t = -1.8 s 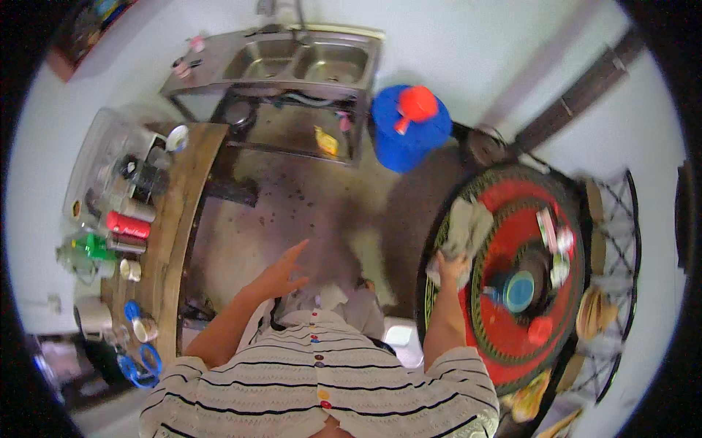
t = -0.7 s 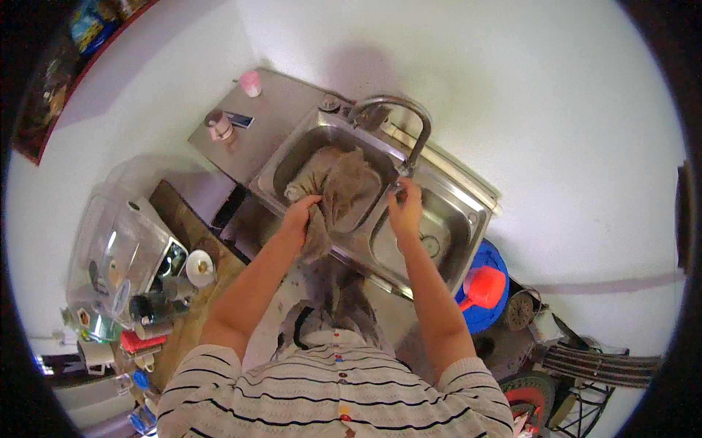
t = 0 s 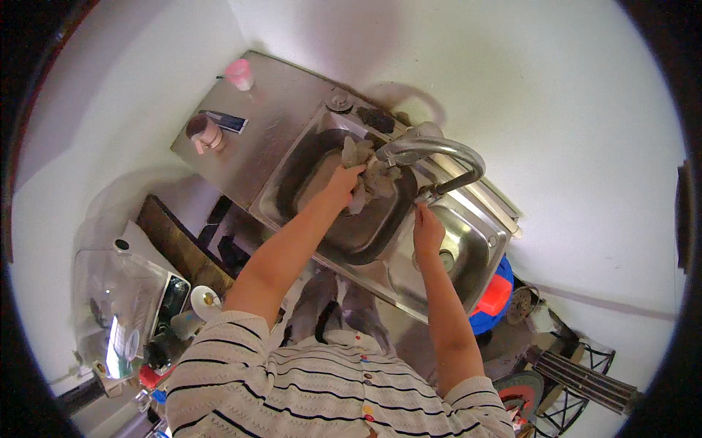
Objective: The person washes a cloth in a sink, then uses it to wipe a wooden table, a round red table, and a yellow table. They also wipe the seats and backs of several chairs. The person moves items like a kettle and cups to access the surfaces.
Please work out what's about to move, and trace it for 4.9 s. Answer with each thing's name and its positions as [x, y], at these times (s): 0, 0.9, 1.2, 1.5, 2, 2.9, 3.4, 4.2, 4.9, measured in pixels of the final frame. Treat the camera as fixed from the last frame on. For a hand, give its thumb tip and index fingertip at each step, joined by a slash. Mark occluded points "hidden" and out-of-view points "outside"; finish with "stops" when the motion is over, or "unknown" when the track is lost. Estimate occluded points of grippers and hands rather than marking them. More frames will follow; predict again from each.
gray-brown cleaning cloth: [371, 173] [364, 180] [368, 194] [359, 182] [372, 171] [358, 180] [361, 176] [344, 186] [352, 183]
left hand: [364, 164]/[360, 160] [371, 164]/[368, 160] [358, 173]/[359, 170] [342, 173]/[341, 171] [356, 165]/[367, 163] [339, 168]/[357, 169] [352, 175]/[359, 172] [332, 174]/[321, 166] [345, 169]/[354, 167]
right hand: [417, 210]/[418, 203] [401, 200]/[408, 186] [374, 158]/[363, 165] [361, 161]/[361, 156] [374, 158]/[379, 145] [356, 185]/[356, 167] [357, 163]/[366, 163] [367, 195]/[366, 187] [336, 186]/[343, 174]

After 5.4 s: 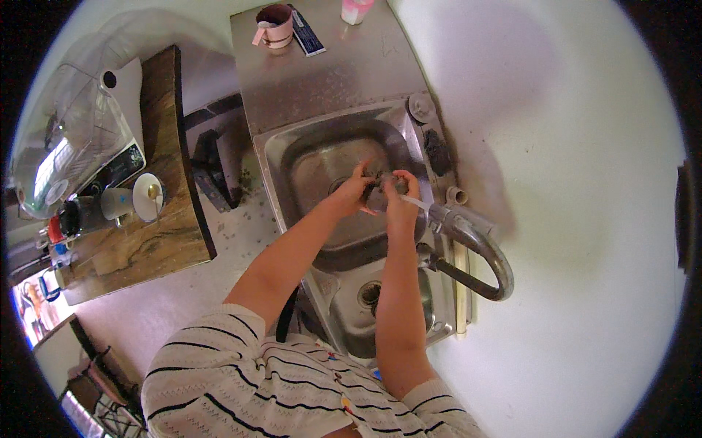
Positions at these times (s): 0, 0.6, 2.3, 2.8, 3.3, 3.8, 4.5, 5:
gray-brown cleaning cloth: [381, 191] [382, 191] [384, 198] [372, 209] [373, 213] [381, 199] [363, 195] [368, 203]
left hand: [368, 169]/[378, 174] [381, 167]/[389, 181] [378, 181]/[383, 191] [370, 179]/[373, 189] [373, 194]/[380, 209] [374, 189]/[396, 189] [377, 221]/[370, 213] [364, 195]/[383, 211]
right hand: [396, 175]/[394, 173] [368, 181]/[383, 179] [408, 174]/[393, 190] [412, 188]/[400, 211] [412, 175]/[400, 178] [423, 197]/[403, 163] [353, 184]/[368, 181] [397, 185]/[373, 164]

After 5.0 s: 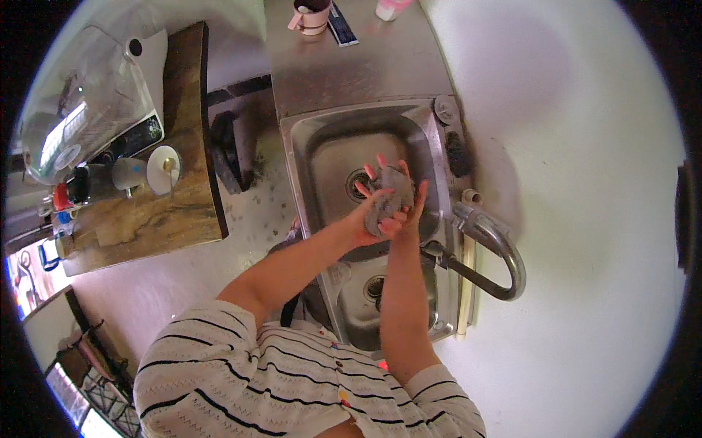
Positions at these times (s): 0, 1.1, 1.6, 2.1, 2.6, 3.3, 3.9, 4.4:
gray-brown cleaning cloth: [389, 197] [375, 165] [325, 80] [334, 102] [388, 85] [392, 81] [390, 89] [390, 89]
left hand: [388, 188]/[404, 206] [367, 173]/[359, 175] [284, 66]/[289, 63] [304, 122]/[304, 93] [373, 114]/[373, 87] [364, 106]/[373, 87] [311, 40]/[304, 46] [328, 44]/[327, 49]
right hand: [421, 182]/[400, 159] [399, 143]/[395, 143] [400, 109]/[402, 103] [371, 116]/[386, 111] [384, 67]/[398, 56] [375, 80]/[392, 65] [339, 47]/[354, 42] [325, 57]/[334, 65]

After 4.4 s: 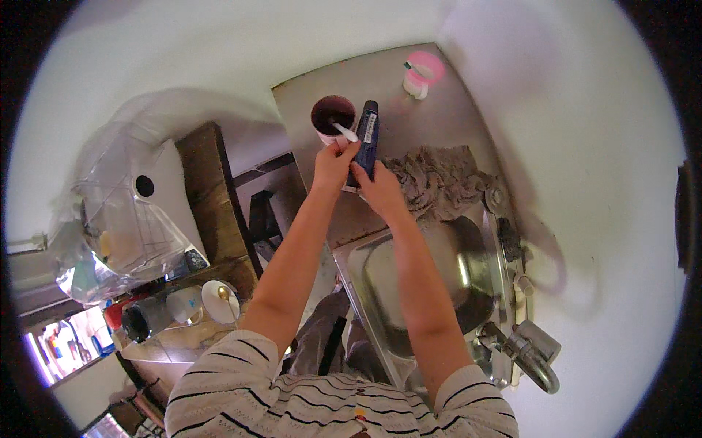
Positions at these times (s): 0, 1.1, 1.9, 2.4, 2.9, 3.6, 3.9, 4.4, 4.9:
gray-brown cleaning cloth: [433, 182] [383, 151] [439, 145] [437, 155] [439, 149] [303, 297] [255, 324] [194, 336] [148, 334]
pink mug with toothbrush: [333, 119] [313, 85] [325, 93] [320, 91] stops
dark blue toothpaste tube: [366, 140] [338, 116] [354, 127] [351, 133] [340, 140] stops
left hand: [355, 142]/[355, 146] [331, 113]/[336, 114] [356, 123]/[339, 128] [350, 129]/[329, 121] [430, 203]/[430, 172] [301, 316]/[299, 300] [273, 335]/[253, 323] [196, 331]/[179, 325] [158, 332]/[149, 333]
right hand: [356, 164]/[367, 165] [357, 171]/[373, 143] [416, 153]/[444, 138] [412, 166]/[440, 149] [444, 157]/[448, 141] [321, 297]/[316, 281] [281, 329]/[275, 314] [230, 352]/[216, 339] [169, 334]/[158, 325]

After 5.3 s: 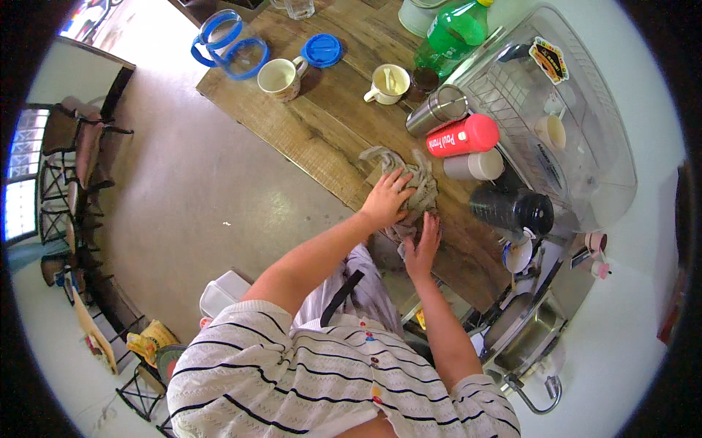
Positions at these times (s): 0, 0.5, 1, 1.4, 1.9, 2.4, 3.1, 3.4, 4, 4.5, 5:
gray-brown cleaning cloth: [405, 195] [383, 170] [391, 74] [373, 101] [411, 200] [330, 120] stops
small cream mug with spoon: [389, 84] [395, 87] [369, 22] [376, 38] [400, 73] stops
wide white patterned mug: [281, 79] [281, 79] [281, 79] [281, 79] [281, 79] [280, 79] [308, 58] [326, 50] stops
round blue pitcher lid: [321, 50] [321, 50] [321, 50] [321, 50] [321, 50] [321, 50] [295, 2] [223, 22] [235, 8] [371, 103] [377, 103]
clear pitcher with blue trim: [231, 47] [231, 47] [231, 47] [231, 47] [231, 47] [231, 47] [231, 47] [231, 47] [240, 51] [266, 41] [289, 34]
left hand: [406, 212]/[411, 190] [382, 107]/[375, 106] [357, 46]/[353, 54] [367, 58]/[365, 68] [397, 93]/[389, 96] [297, 107]/[260, 73] [321, 87]/[306, 54] [332, 92]/[315, 53] [220, 60]/[214, 48] [250, 60]/[244, 51] [273, 63]/[278, 49]
right hand: [403, 238]/[424, 215] [352, 177]/[370, 157] [369, 63]/[383, 54] [352, 108]/[361, 88] [389, 208]/[406, 197] [320, 111]/[333, 88] [298, 27]/outside [223, 49]/[236, 19] [226, 27]/[248, 6] [393, 104]/[363, 106] [411, 124]/[374, 125]

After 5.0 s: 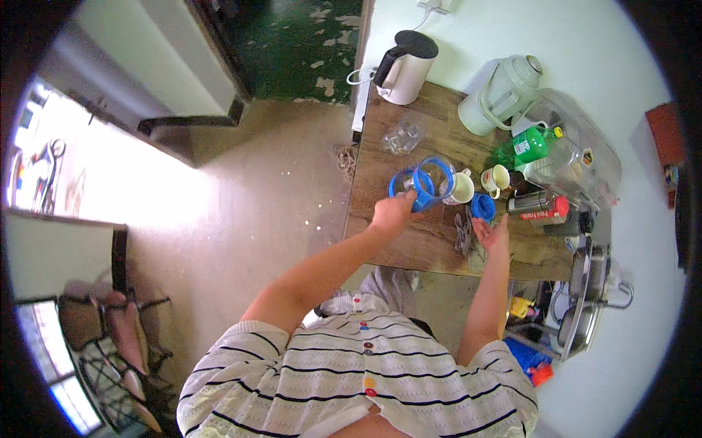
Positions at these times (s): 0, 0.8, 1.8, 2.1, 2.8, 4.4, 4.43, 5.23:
clear pitcher with blue trim: [422, 185] [414, 199] stops
white electric kettle with black lid: [406, 68] [406, 68] [408, 36] [390, 116] [379, 215] [396, 211] stops
left hand: [420, 216]/[410, 200] [355, 104]/[355, 105] [366, 63]/[367, 78] [355, 98]/[355, 123] [361, 187]/[340, 207] [362, 203]/[329, 240] [362, 204]/[329, 240] [361, 212]/[324, 249]
right hand: [508, 212]/[478, 219] [375, 97]/[380, 91] [390, 57]/[384, 64] [351, 128]/[348, 129] [340, 246]/[329, 233] [436, 260]/[398, 241] [436, 258]/[398, 241] [454, 255]/[408, 251]

